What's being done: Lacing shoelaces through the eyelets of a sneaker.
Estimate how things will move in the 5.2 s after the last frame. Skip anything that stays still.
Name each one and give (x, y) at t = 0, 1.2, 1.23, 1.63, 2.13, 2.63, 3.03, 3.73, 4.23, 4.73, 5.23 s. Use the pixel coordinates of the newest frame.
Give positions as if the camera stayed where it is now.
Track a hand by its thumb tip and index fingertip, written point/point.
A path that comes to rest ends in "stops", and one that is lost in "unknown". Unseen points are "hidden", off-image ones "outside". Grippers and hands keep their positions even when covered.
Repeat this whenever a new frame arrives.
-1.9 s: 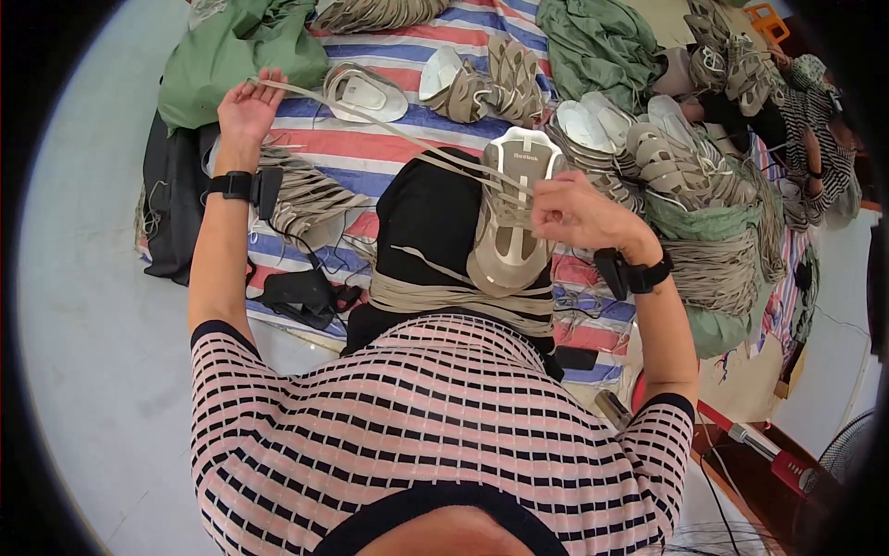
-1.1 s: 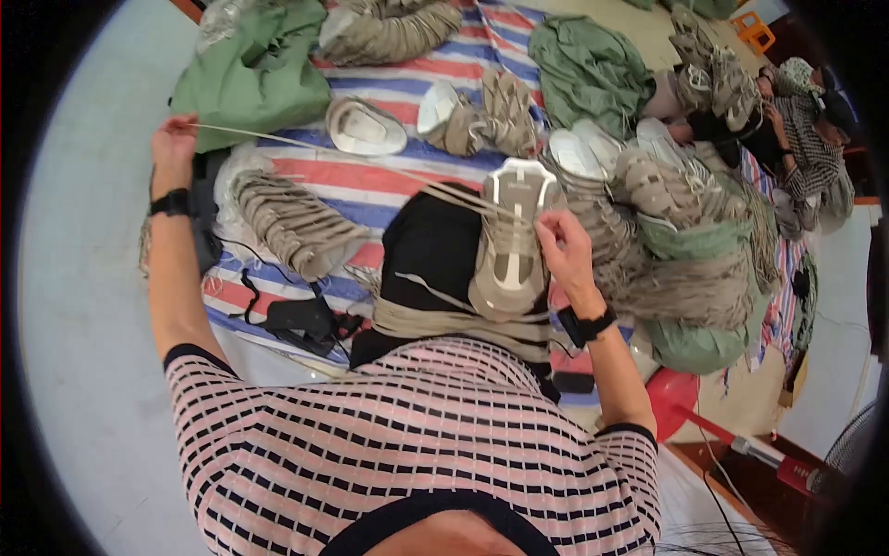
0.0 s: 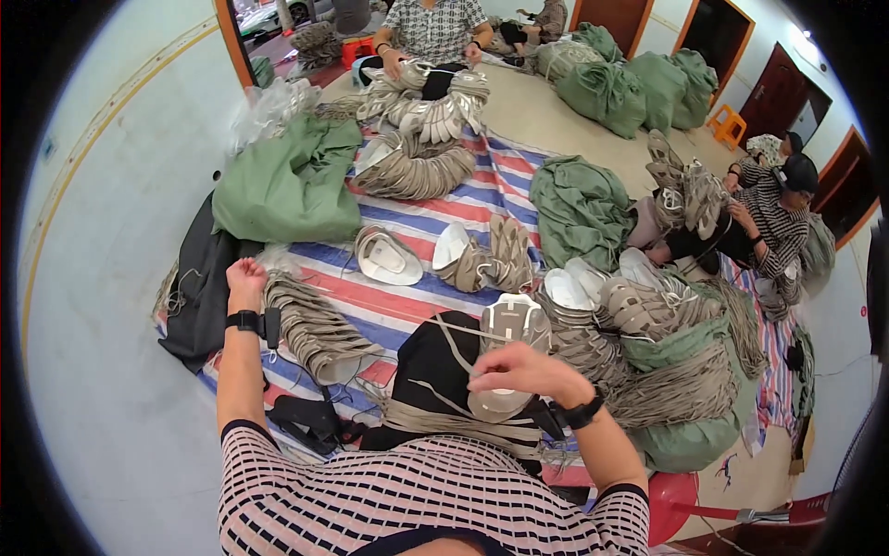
taupe and white sneaker upper: (508, 353) (503, 358) (505, 358) (503, 361) (503, 361) (502, 365) (506, 364) (497, 375) (508, 360) stops
flat taupe shoelace: (492, 338) (506, 351) (508, 351) (501, 355) (500, 351) (497, 354) (505, 355) (497, 363) (497, 346) (494, 360) (496, 357)
left hand: (242, 258)/(243, 260) (477, 338)/(476, 333) (478, 339)/(477, 333) (478, 337)/(480, 336) (490, 337)/(483, 332) (476, 341)/(479, 342) (484, 347)/(493, 326) (481, 350)/(484, 341) (471, 331)/(478, 323) (475, 341)/(479, 332) (472, 343)/(482, 331)
right hand: (486, 379)/(489, 382) (620, 309)/(613, 313) (592, 300)/(585, 305) (505, 331)/(502, 326) (498, 339)/(493, 329) (496, 341)/(493, 333) (529, 293)/(526, 289) (526, 306)/(515, 301) (498, 311)/(493, 309) (493, 341)/(491, 336) (488, 337)/(492, 336)

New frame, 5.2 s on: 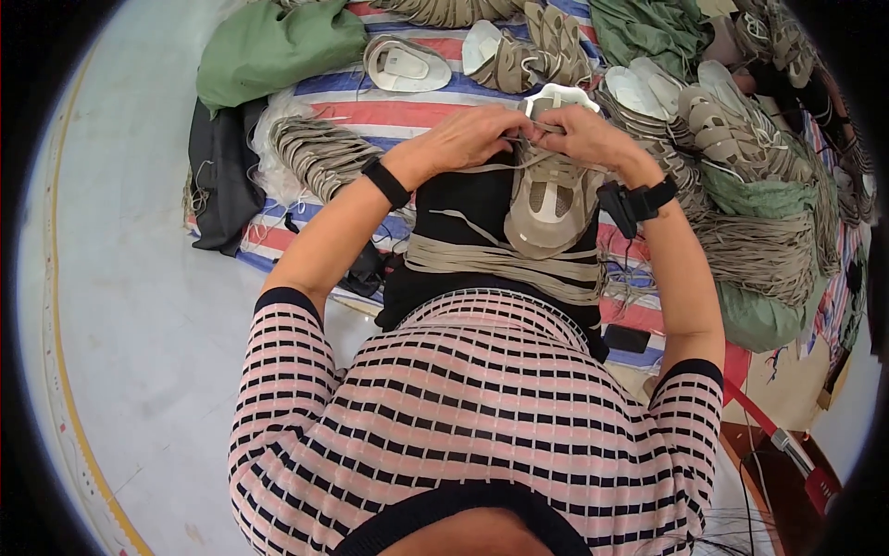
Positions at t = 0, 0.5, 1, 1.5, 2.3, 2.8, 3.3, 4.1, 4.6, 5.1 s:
flat taupe shoelace: (546, 165) (549, 163) (550, 164) (550, 161) (558, 166) (552, 162) (549, 166) (559, 155) (575, 152) (570, 143)
left hand: (513, 148)/(525, 131) (510, 144)/(517, 132) (423, 121)/(433, 111) (442, 123)/(451, 116) (532, 204)/(544, 188) (522, 143)/(524, 135) (524, 141)/(525, 138) (513, 162)/(510, 152) (517, 150)/(517, 144) (560, 145)/(559, 132)
right hand: (533, 140)/(539, 138) (561, 106)/(545, 116) (597, 109)/(581, 107) (599, 137)/(593, 130) (603, 120)/(603, 118) (564, 146)/(555, 137) (548, 144)/(543, 137) (614, 113)/(600, 111) (811, 175)/(806, 155) (789, 157)/(776, 150)

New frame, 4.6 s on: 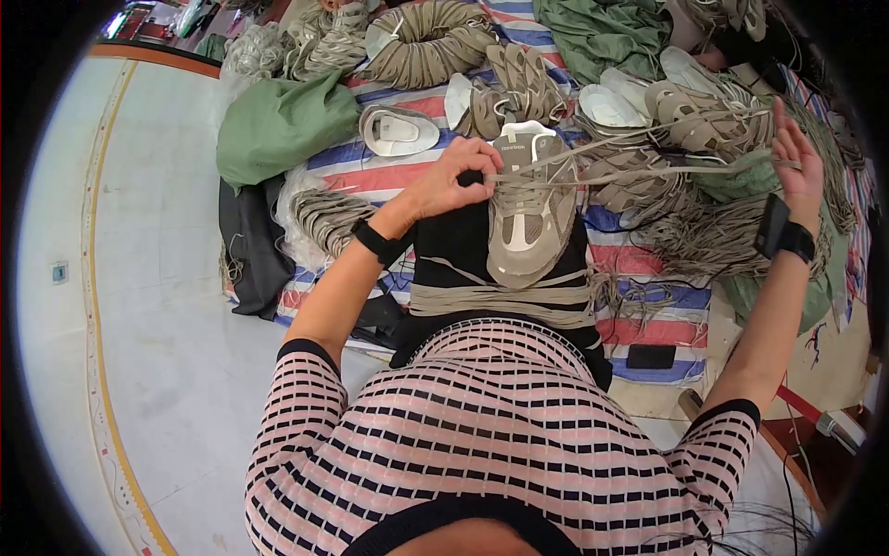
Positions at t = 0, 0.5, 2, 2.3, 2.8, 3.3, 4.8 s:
flat taupe shoelace: (543, 182) (553, 174) (525, 198) (525, 189) (532, 193) stops
left hand: (485, 194)/(485, 188) (532, 179)/(528, 166) (521, 184)/(524, 194) (510, 173)/(506, 184) (531, 164)/(521, 157) (531, 178)/(533, 165) (526, 154)/(525, 144)
right hand: (793, 126)/(782, 106) (766, 116)/(752, 115) (538, 198)/(534, 182) (545, 193)/(546, 189) (564, 171)/(565, 171) (558, 186)/(557, 191) (564, 177)/(567, 154)

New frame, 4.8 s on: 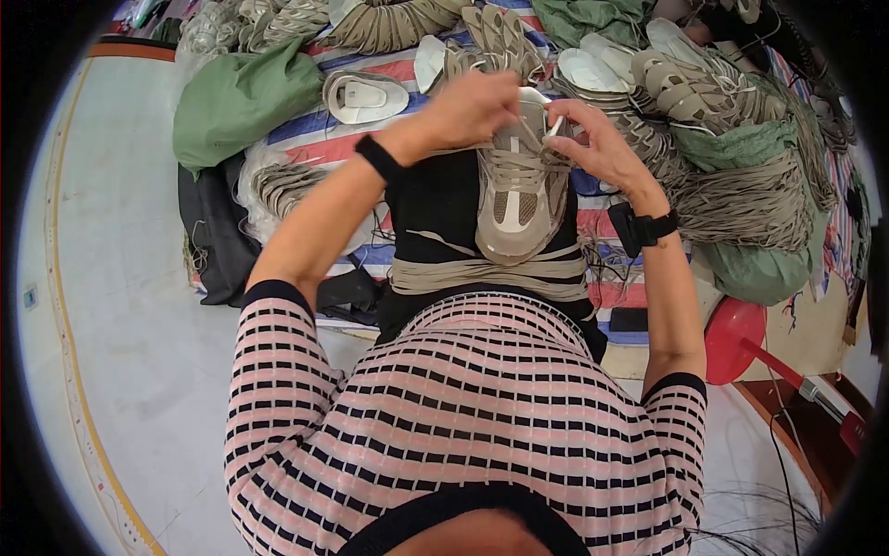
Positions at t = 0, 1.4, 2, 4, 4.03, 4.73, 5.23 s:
flat taupe shoelace: (517, 163) (499, 153) (509, 151) (513, 157) (512, 157) (519, 155) (518, 165)
left hand: (511, 119)/(511, 109) (273, 66)/(280, 81) (164, 94)/(161, 100) (515, 250)/(537, 222) (514, 249)/(537, 221) (490, 141)/(494, 120) (497, 129)/(501, 116)
right hand: (553, 144)/(555, 120) (536, 169)/(537, 159) (552, 161)/(555, 154) (522, 144)/(525, 157) (528, 143)/(530, 156) (559, 146)/(552, 134) (559, 155)/(550, 141)

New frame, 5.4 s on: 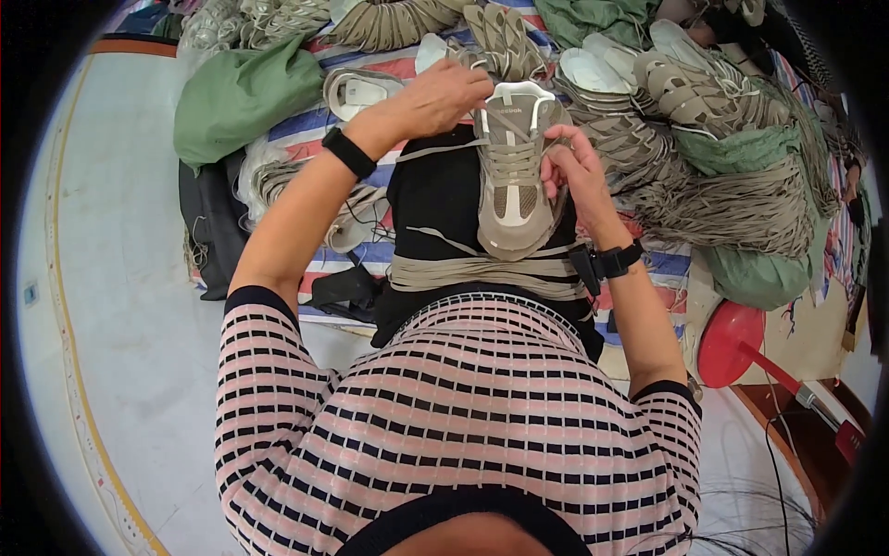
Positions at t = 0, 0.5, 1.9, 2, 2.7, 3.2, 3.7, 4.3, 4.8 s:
flat taupe shoelace: (511, 153) (504, 161) (524, 144) (525, 145) (542, 147) (519, 157) (524, 138) (519, 150) (508, 152)
left hand: (482, 101)/(481, 95) (425, 109)/(425, 140) (262, 208)/(262, 202) (271, 205)/(272, 200) (485, 144)/(483, 136) (257, 164)/(261, 160) (255, 229)/(257, 215) (391, 124)/(394, 124) (461, 119)/(456, 113)
right hand: (557, 150)/(550, 136) (543, 141)/(534, 148) (698, 245)/(690, 245) (696, 245)/(689, 245) (668, 247)/(674, 239) (647, 174)/(648, 164) (678, 296)/(691, 285) (651, 156)/(638, 158) (534, 107)/(527, 98)

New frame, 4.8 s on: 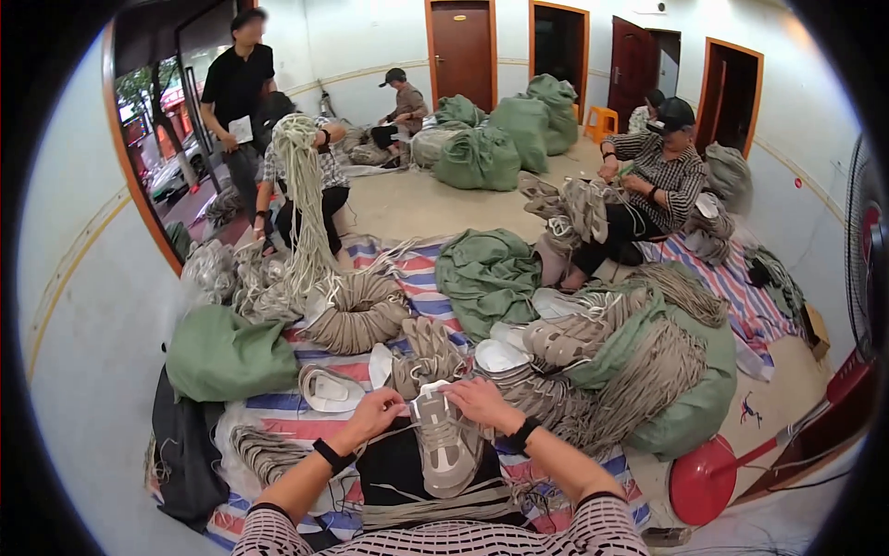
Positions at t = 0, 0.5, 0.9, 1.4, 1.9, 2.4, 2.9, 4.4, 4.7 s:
left hand: (404, 408)/(401, 404) (330, 346)/(329, 344) (261, 316)/(262, 320) (267, 323)/(270, 327) (325, 393)/(326, 395) (437, 416)/(436, 409) (419, 421)/(424, 414) stops
right hand: (453, 393)/(449, 387) (547, 347)/(540, 352) (637, 322)/(620, 333) (631, 331)/(617, 345) (572, 321)/(561, 333) (445, 385)/(445, 386) (443, 399)/(441, 385) (443, 399)/(439, 391) (448, 387)/(443, 380)

